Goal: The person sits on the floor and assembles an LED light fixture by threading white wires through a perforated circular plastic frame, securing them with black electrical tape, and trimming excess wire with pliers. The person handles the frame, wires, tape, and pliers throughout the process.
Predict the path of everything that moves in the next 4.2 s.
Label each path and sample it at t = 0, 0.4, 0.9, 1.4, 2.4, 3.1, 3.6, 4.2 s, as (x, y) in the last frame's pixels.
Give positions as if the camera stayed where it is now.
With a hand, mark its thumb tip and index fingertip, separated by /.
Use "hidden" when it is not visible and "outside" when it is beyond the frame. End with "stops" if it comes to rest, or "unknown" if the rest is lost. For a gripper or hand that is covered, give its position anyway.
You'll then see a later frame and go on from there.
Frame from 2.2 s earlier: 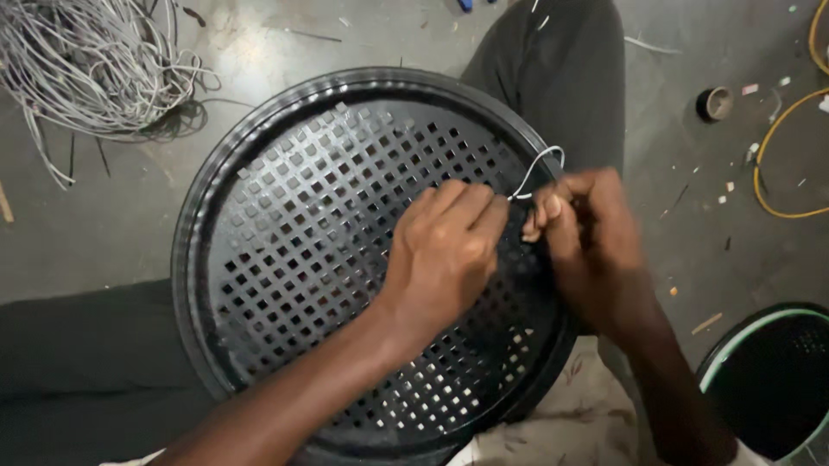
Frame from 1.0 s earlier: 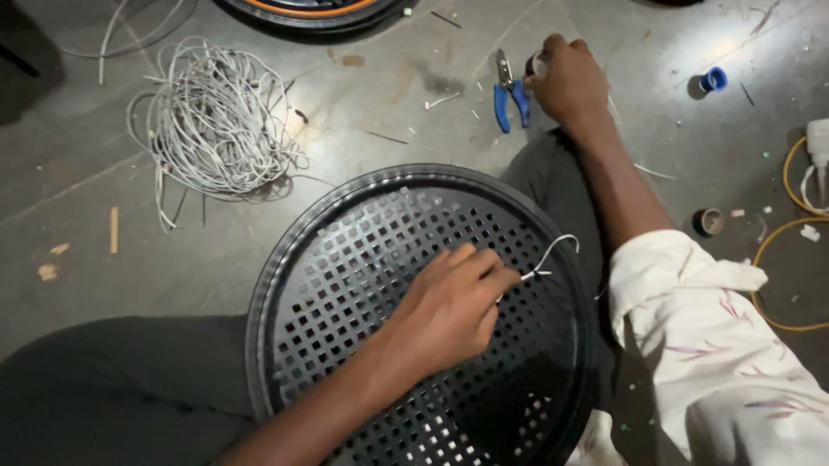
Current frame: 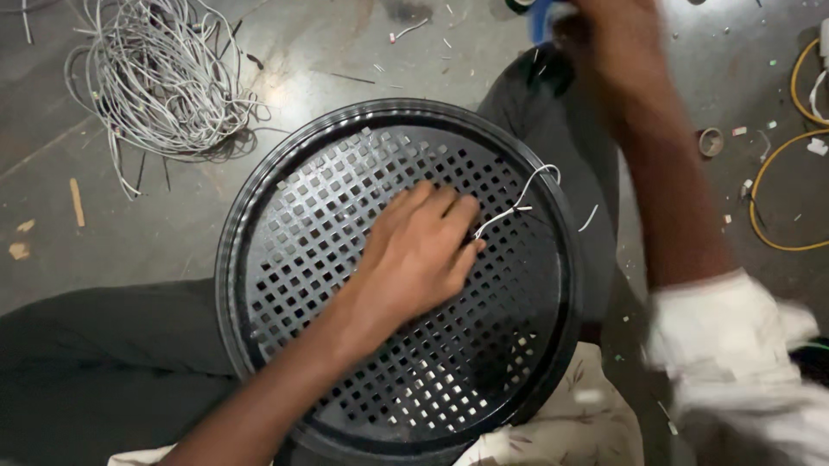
blue-handled pliers: (541, 212) (561, 269) (535, 247) (531, 243) (490, 285) (469, 319) (453, 314) (461, 299)
left hand: (477, 247)/(468, 219) (510, 219)/(519, 206) (516, 217)/(523, 200) (509, 200)/(512, 192) (488, 182)/(488, 174) (444, 129)/(448, 124) (463, 132)/(464, 128) (465, 134)/(467, 128)

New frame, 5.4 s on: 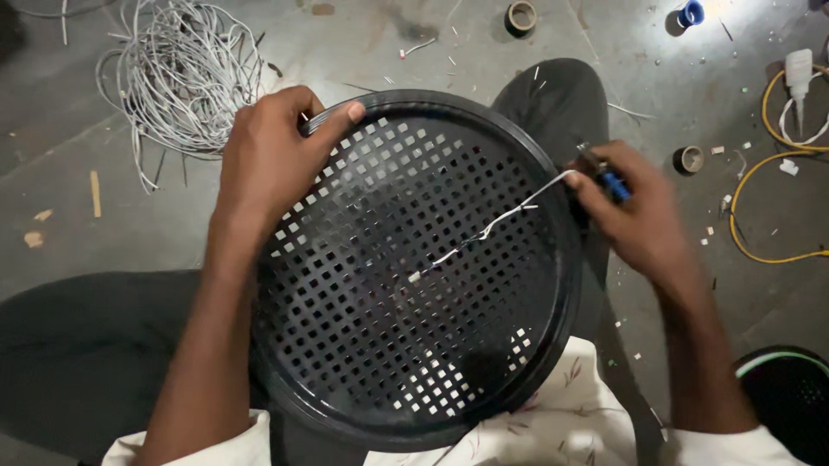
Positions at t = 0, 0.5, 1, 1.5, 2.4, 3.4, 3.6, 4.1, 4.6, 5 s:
black perforated round frame with attached white wire: (414, 269) (413, 273) (405, 233) (377, 108) outside outside outside outside stops
blue-handled pliers: (606, 177) (731, 147) (599, 221) (592, 40) (422, 15) (410, 24) (413, 24) (405, 30) (406, 20) (415, 21)
tangled bundle of white wire: (184, 78) (184, 78) (184, 78) (184, 78) (184, 78) (184, 78) (184, 78) (184, 78) (191, 45) (177, 59)
left hand: (359, 109)/(314, 134) (354, 111)/(323, 132) (272, 75)/(266, 136) (145, 33)/(182, 36) (145, 64)/(148, 41) outside outside outside (282, 93)/(221, 43) (251, 112)/(184, 47)
right hand: (573, 185)/(582, 167) (714, 164)/(725, 145) (591, 217)/(580, 203) (557, 44)/(539, 43) outside outside outside outside outside outside

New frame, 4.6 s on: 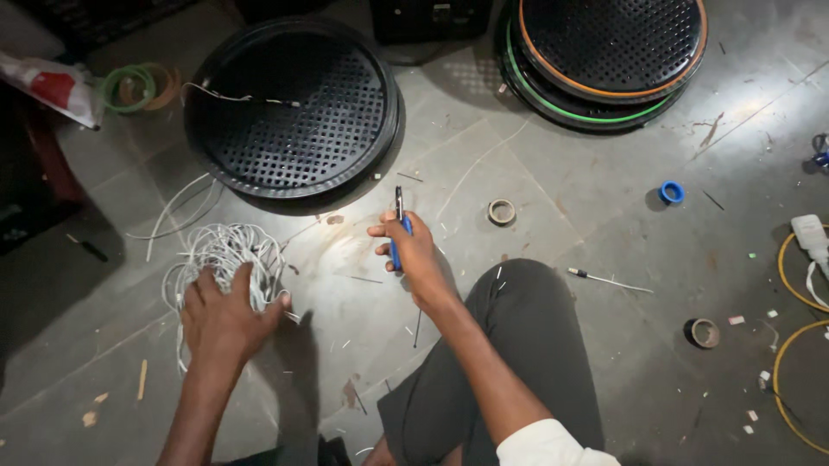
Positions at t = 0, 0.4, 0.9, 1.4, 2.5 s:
blue-handled pliers: (400, 225) (405, 229) (412, 241) (399, 230) (409, 221)
tangled bundle of white wire: (227, 272) (221, 273) (134, 297) (145, 284) (145, 284)
left hand: (301, 284)/(259, 249) (275, 300)/(230, 257) (217, 272)/(119, 259) (337, 179)/(337, 140) (331, 152)/(331, 134)

